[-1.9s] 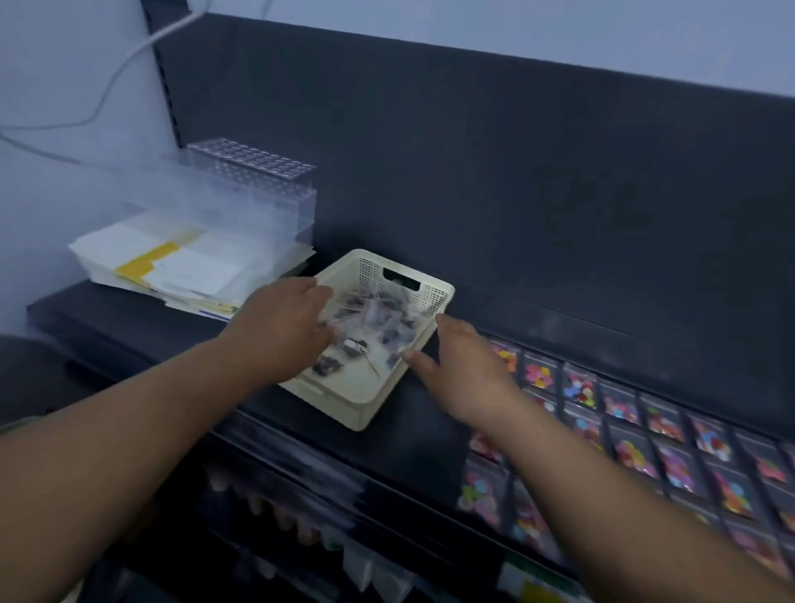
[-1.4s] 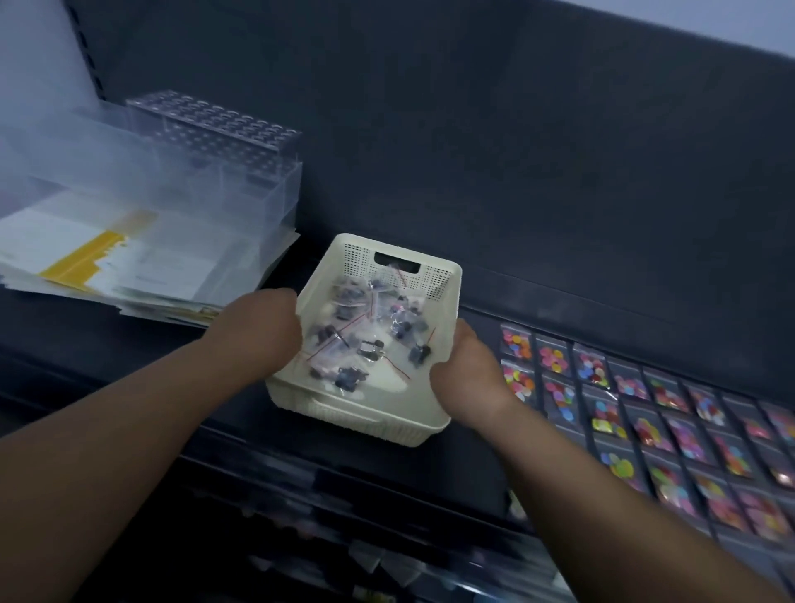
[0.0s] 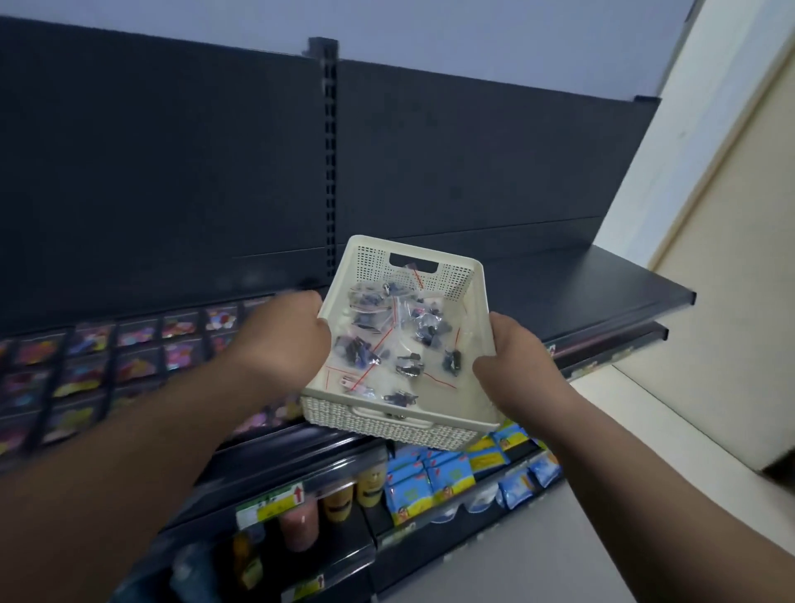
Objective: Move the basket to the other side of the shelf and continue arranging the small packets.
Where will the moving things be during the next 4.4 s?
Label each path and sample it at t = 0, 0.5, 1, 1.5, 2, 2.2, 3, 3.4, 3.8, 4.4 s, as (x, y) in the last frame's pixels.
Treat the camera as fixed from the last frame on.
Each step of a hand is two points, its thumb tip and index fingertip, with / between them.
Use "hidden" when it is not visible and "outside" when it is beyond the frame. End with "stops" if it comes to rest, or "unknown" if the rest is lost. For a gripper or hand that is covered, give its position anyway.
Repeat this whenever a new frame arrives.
cream plastic basket: (400, 342) (478, 298) (530, 287) (554, 279) (544, 272) stops
left hand: (315, 312)/(319, 328) (421, 266)/(421, 275) (501, 267)/(504, 269) (550, 264)/(549, 261) (521, 251)/(501, 245) (516, 243)/(501, 240) (450, 264)/(453, 261) (425, 272)/(421, 272) (394, 283)/(395, 279) (361, 282)/(363, 278)
right hand: (484, 364)/(462, 337) (540, 299)/(519, 286) (587, 277)/(563, 267) (602, 260)/(581, 249) (533, 264)/(524, 265) (536, 249)/(540, 247) (450, 251)/(449, 250) (423, 267)/(429, 265) (411, 269)/(411, 269) (401, 280)/(393, 276)

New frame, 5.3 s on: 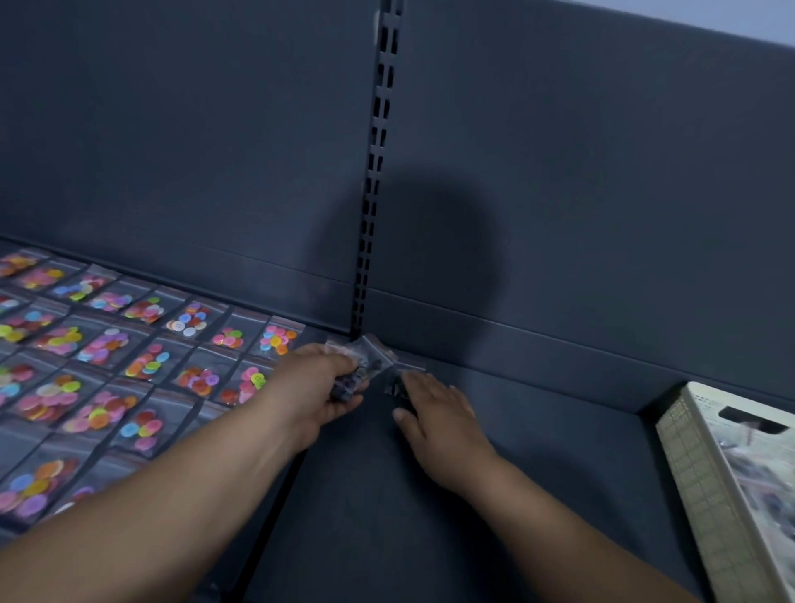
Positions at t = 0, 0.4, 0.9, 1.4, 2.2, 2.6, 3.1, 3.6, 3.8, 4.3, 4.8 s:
small clear packet of dark buttons: hidden (422, 363) (452, 388) (446, 389) hidden hidden hidden (449, 385) stops
small clear packet of dark buttons: hidden (376, 378) (370, 376) (377, 377) (454, 387) (481, 398) (487, 391) (493, 415) (496, 407) (486, 398) (484, 396)
left hand: (356, 361)/(355, 356) (397, 374)/(391, 369) (382, 369)/(381, 368) (392, 379)/(391, 370) (464, 390)/(471, 372) (487, 379)/(483, 383) (486, 375)/(493, 381) (455, 419)/(472, 396) (445, 430)/(470, 397) (454, 428)/(473, 394) (454, 430)/(471, 395)
right hand: (393, 402)/(399, 365) (424, 369)/(428, 364) (479, 383)/(473, 359) (461, 415)/(440, 383) (470, 397)/(481, 397) (501, 402)/(511, 402) (490, 415)/(495, 391) (528, 441)/(503, 427) (513, 442)/(487, 405) (498, 430)/(481, 385) (473, 429)/(481, 384)

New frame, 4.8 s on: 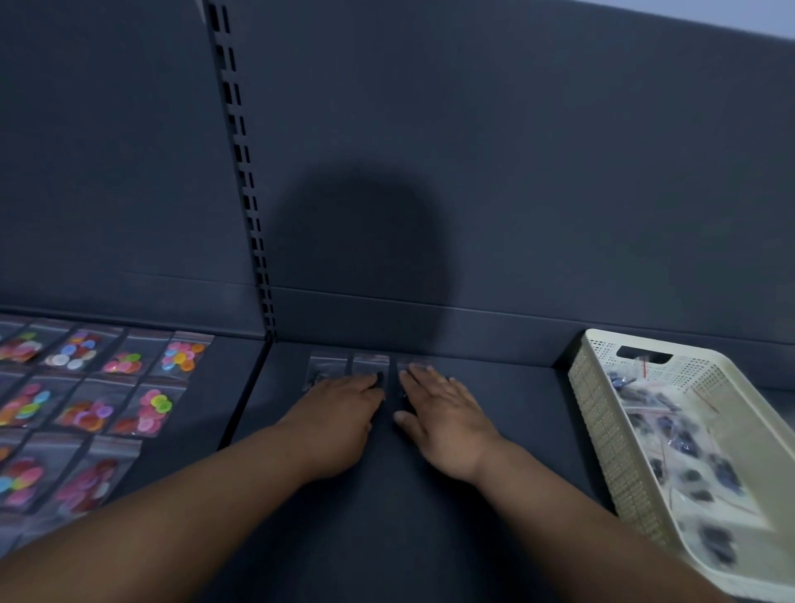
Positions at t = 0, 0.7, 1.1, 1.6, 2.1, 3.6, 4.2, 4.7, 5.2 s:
small clear packet of dark buttons: hidden hidden hidden hidden hidden (425, 377) (402, 381) (401, 379) (421, 371)
left hand: (375, 414)/(390, 377) (552, 388)/(565, 355) (651, 443)/(655, 402) (656, 449)/(659, 409) (686, 428)/(678, 382) (453, 400)/(442, 387) (407, 392)/(418, 384) (405, 378)/(411, 374) (419, 389)/(423, 377)
right hand: (395, 409)/(401, 364) (611, 371)/(603, 347) (645, 454)/(644, 387) (689, 421)/(683, 428) (680, 401)/(692, 407) (455, 378)/(457, 363) (474, 409)/(460, 401) (466, 416)/(448, 387) (473, 403)/(464, 378)

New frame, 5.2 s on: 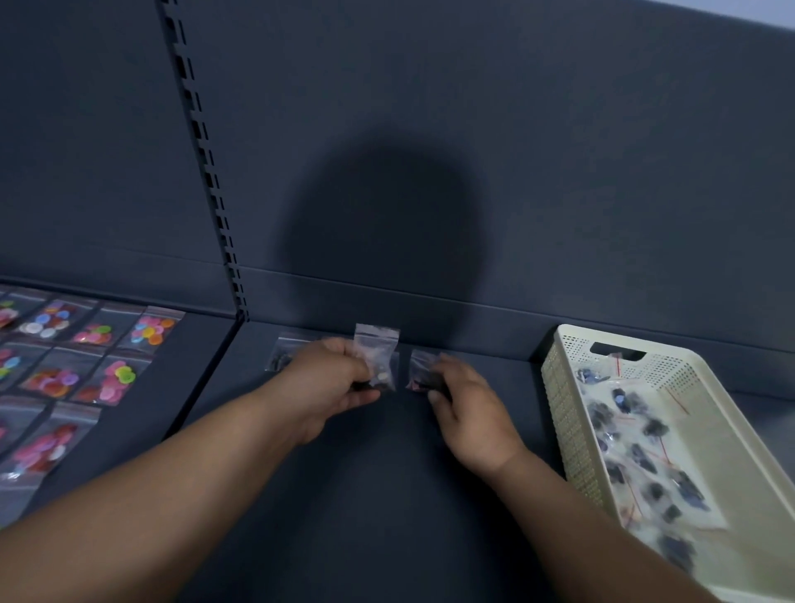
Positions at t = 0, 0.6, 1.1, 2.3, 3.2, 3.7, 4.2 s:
small clear packet of dark buttons: (375, 356) (429, 367) (469, 378) stops
left hand: (372, 373)/(376, 362) (422, 378)/(427, 367) (417, 390)/(434, 366) (629, 427)/(625, 365) (701, 464)/(692, 393) (698, 375)/(721, 401) (540, 416)/(541, 417)
right hand: (431, 391)/(426, 366) (497, 379)/(496, 369) (476, 379)/(489, 374) (654, 414)/(641, 372) (727, 436)/(737, 447) (699, 403)/(718, 408) (555, 395)/(569, 373)

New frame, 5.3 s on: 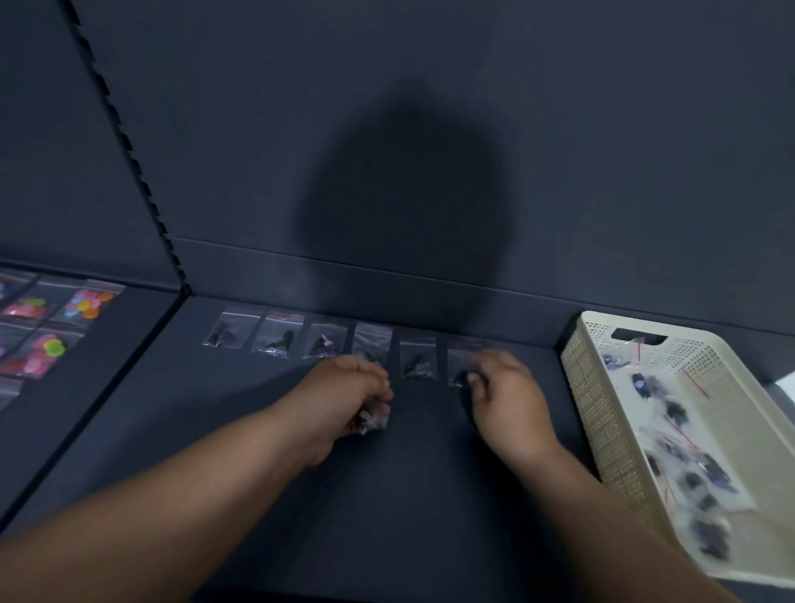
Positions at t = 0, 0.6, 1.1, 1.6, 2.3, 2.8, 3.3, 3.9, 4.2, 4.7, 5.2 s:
small clear packet of dark buttons: (370, 414) (364, 392) (345, 380) (281, 369) (214, 388) (206, 378) hidden hidden hidden hidden (201, 378)
small clear packet of dark buttons: hidden hidden hidden hidden hidden hidden hidden hidden hidden (727, 451) (621, 409)
small clear packet of dark buttons: hidden hidden hidden hidden hidden hidden hidden hidden hidden (689, 400) (597, 350)
left hand: (383, 390)/(388, 380) (362, 378)/(374, 353) (365, 359)/(360, 342) (271, 374)/(263, 371) (193, 384)/(201, 374) (190, 387)/(204, 371) (315, 350)/(325, 311) (623, 411)/(643, 363) (631, 423)/(653, 399) (642, 418)/(659, 379) (598, 353)/(602, 342)
right hand: (475, 377)/(468, 360) (432, 397)/(452, 351) (407, 369)/(417, 343) (270, 378)/(277, 357) (227, 407)/(224, 392) (210, 398)/(209, 384) (348, 372)/(353, 338) (665, 419)/(667, 381) (669, 453)/(672, 418) (691, 401)/(695, 397) (607, 355)/(621, 348)

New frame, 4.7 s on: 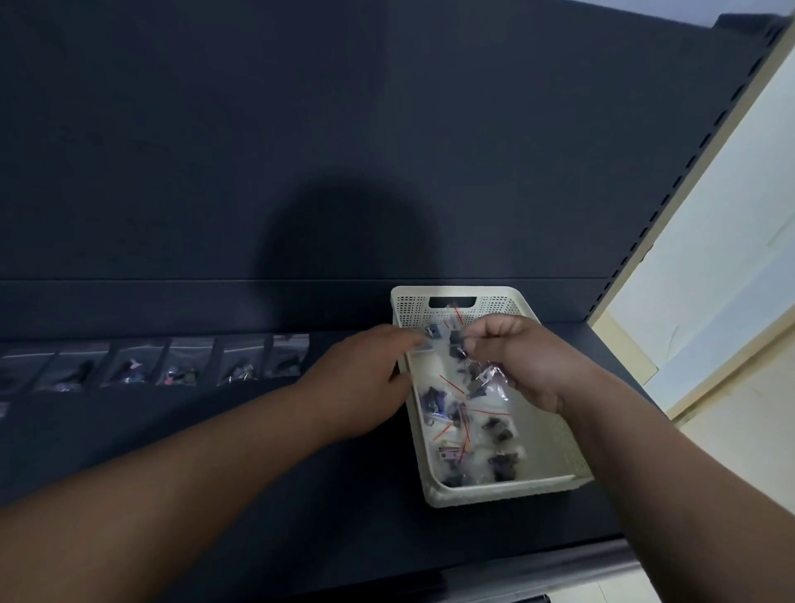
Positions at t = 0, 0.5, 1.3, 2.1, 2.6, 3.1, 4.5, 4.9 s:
small clear packet of dark buttons: (488, 383) (354, 363) (9, 450) (25, 436) outside outside outside outside
small clear packet of dark buttons: (457, 346) (340, 314) outside outside outside outside (84, 409) (50, 421)
left hand: (412, 370)/(431, 332) (340, 317)/(353, 307) (13, 440)/(21, 410) outside outside outside outside (8, 416)/(25, 371)
right hand: (462, 346)/(457, 342) (352, 317)/(350, 307) (51, 435)/(62, 404) (63, 406)/(54, 381) (4, 467)/outside (9, 463)/outside (40, 468)/(63, 411) (27, 439)/(82, 387)

